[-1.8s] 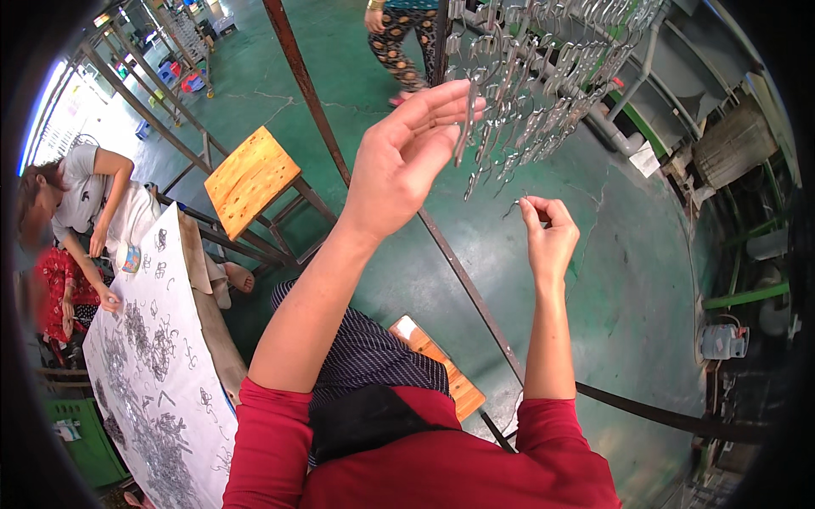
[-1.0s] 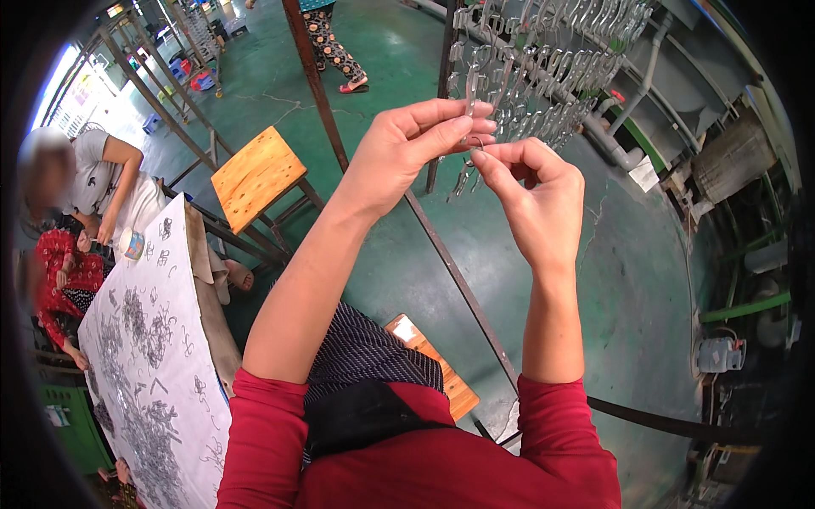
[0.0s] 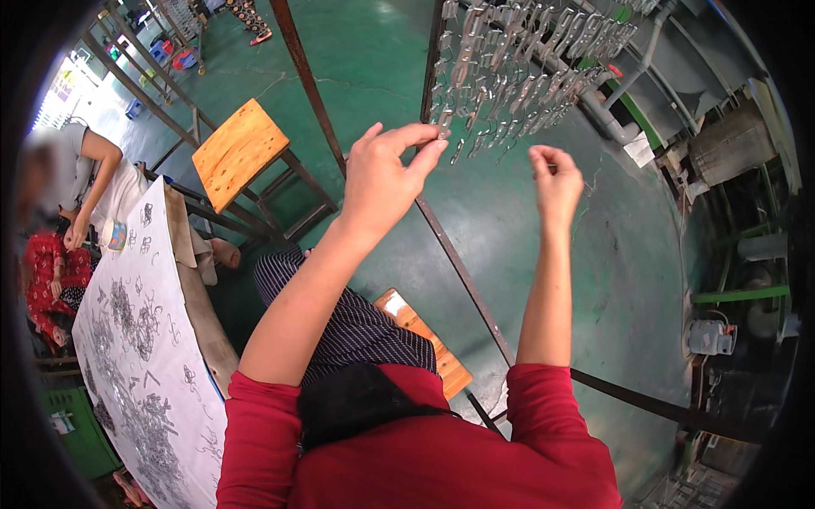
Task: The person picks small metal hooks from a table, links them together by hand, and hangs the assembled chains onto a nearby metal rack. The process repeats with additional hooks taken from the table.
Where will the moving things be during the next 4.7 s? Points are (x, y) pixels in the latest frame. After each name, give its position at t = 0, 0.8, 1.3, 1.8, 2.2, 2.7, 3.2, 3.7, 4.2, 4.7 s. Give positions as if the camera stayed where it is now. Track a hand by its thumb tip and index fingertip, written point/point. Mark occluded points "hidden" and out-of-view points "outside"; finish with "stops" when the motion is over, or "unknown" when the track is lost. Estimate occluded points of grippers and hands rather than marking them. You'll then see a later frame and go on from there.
chain of metal clips: (448, 112) (431, 104) (433, 109) (448, 109) (453, 111) hidden hidden hidden hidden hidden
small wire hook: hidden (502, 170) (440, 175) (439, 156) (438, 153) hidden hidden hidden hidden hidden
left hand: (439, 146)/(437, 135) (422, 144)/(421, 136) (426, 144)/(424, 133) (432, 141)/(430, 130) (429, 131)/(425, 114) (189, 282)/(186, 269) (241, 446)/(237, 441) (273, 477)/(267, 472) stops
right hand: (530, 151)/(536, 147) (510, 163)/(514, 162) (447, 167)/(455, 163) (433, 157)/(441, 156) (439, 151)/(453, 144) (322, 298)/(322, 293) (254, 386)/(253, 385) (209, 430)/(205, 431) (238, 475)/(230, 479) (235, 504)/outside

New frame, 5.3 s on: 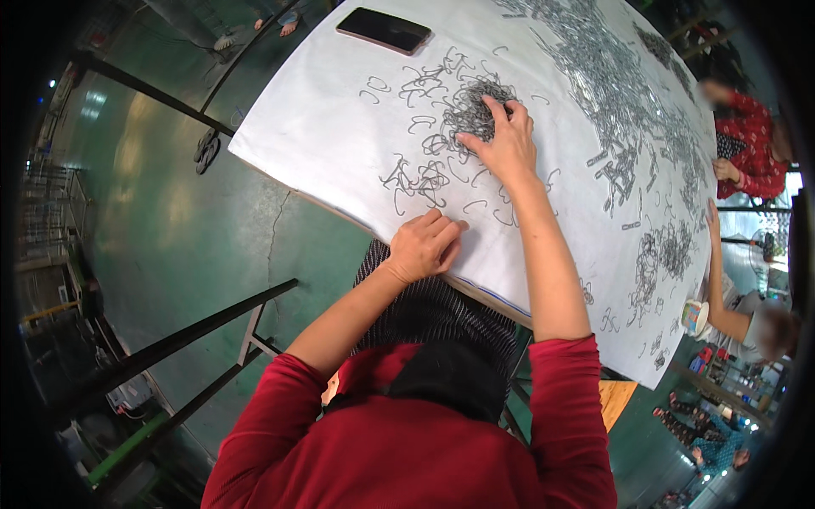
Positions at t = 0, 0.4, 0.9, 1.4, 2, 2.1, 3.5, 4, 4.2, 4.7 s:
small wire hook: hidden hidden hidden (611, 256) (627, 283) (641, 284) (594, 244) (583, 191) (567, 169) hidden
flat slotted metal clip: hidden hidden hidden (593, 200) (613, 282) (628, 284) (581, 272) (572, 229) (557, 218) (469, 122)
flat slotted metal clip: hidden hidden hidden hidden hidden hidden (609, 218) (597, 157) (583, 132) (476, 59)
left hand: (452, 240)/(464, 227) (455, 244)/(462, 231) (514, 149)/(527, 141) (582, 205)/(581, 198) (604, 277)/(605, 272) (614, 280)/(614, 275) (614, 217)/(608, 215) (594, 173)/(588, 171) (579, 150)/(572, 141) (478, 80)/(471, 75)
right hand: (480, 133)/(488, 102) (470, 110)/(468, 107) (513, 167)/(512, 161) (611, 260)/(606, 257) (640, 273)/(636, 271) (650, 288)/(645, 286) (588, 249)/(591, 251) (577, 202)/(583, 202) (562, 180)/(569, 179) (522, 184)/(523, 184)

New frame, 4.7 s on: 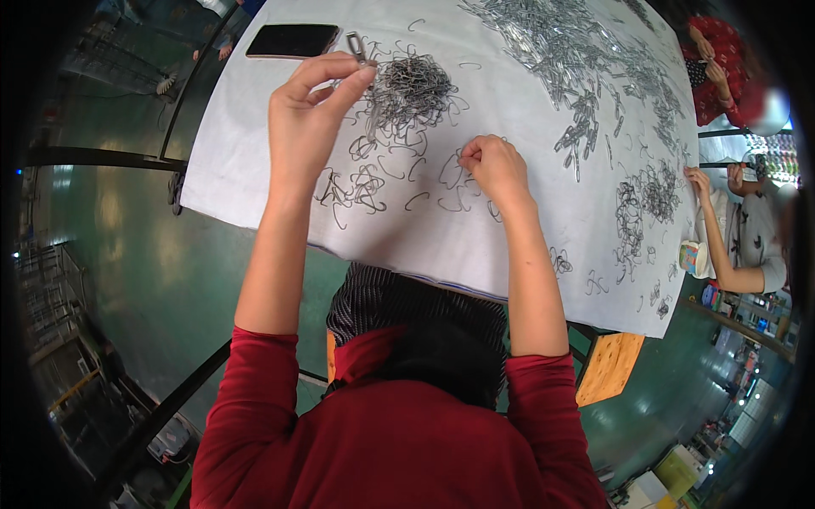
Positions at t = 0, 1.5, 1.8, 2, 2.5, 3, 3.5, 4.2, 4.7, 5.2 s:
flat slotted metal clip: (372, 125) hidden hidden hidden hidden hidden hidden (551, 286) (588, 369) hidden
flat slotted metal clip: (360, 55) (295, 156) (338, 157) (359, 162) (352, 172) (358, 180) (392, 185) (577, 287) (606, 378) (534, 351)
small wire hook: hidden hidden hidden hidden hidden hidden hidden (607, 284) (623, 390) (543, 354)
left hand: (368, 77)/(362, 74) (312, 178)/(308, 170) (348, 177)/(347, 170) (367, 180)/(366, 174) (359, 189)/(361, 184) (369, 198)/(368, 193) (393, 206)/(387, 196) (524, 242)/(531, 227) (542, 134)/(534, 123) (546, 298)/(544, 291)
right hand: (469, 160)/(470, 159) (516, 155)/(517, 154) (583, 260)/(582, 252) (568, 263)/(567, 257) (559, 251)/(563, 246) (547, 247)/(550, 243) (446, 160)/(447, 157) (596, 299)/(625, 301) (617, 395)/(629, 410) (538, 360)/(547, 370)

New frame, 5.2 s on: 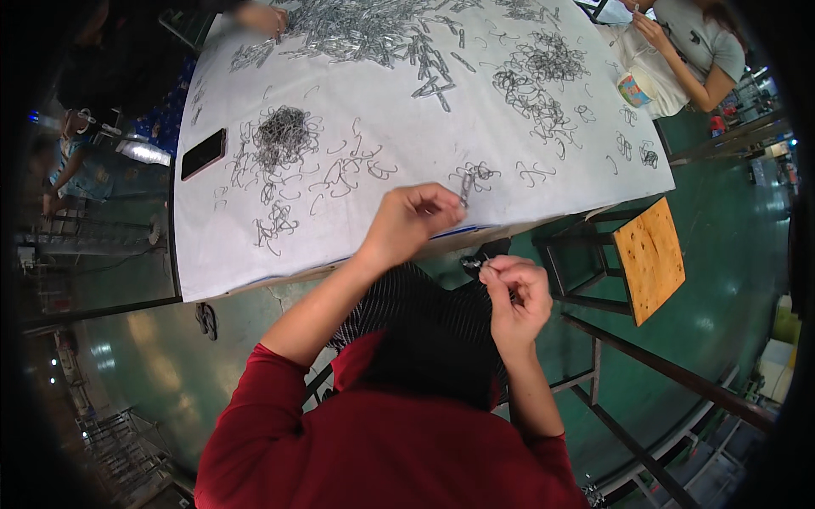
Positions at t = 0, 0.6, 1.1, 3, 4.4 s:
small wire hook: (486, 261) (458, 262) hidden hidden hidden
flat slotted metal clip: (463, 193) (459, 248) (426, 260) (417, 259) (429, 260)
small wire hook: hidden hidden hidden (386, 178) (435, 254)
left hand: (458, 209)/(457, 205) (450, 262)/(451, 252) (422, 271)/(418, 260) (416, 269)/(411, 263) (424, 268)/(423, 259)
right hand: (487, 271)/(503, 275) (455, 271)/(469, 273) (378, 163)/(376, 158) (386, 172)/(389, 169) (433, 260)/(434, 259)

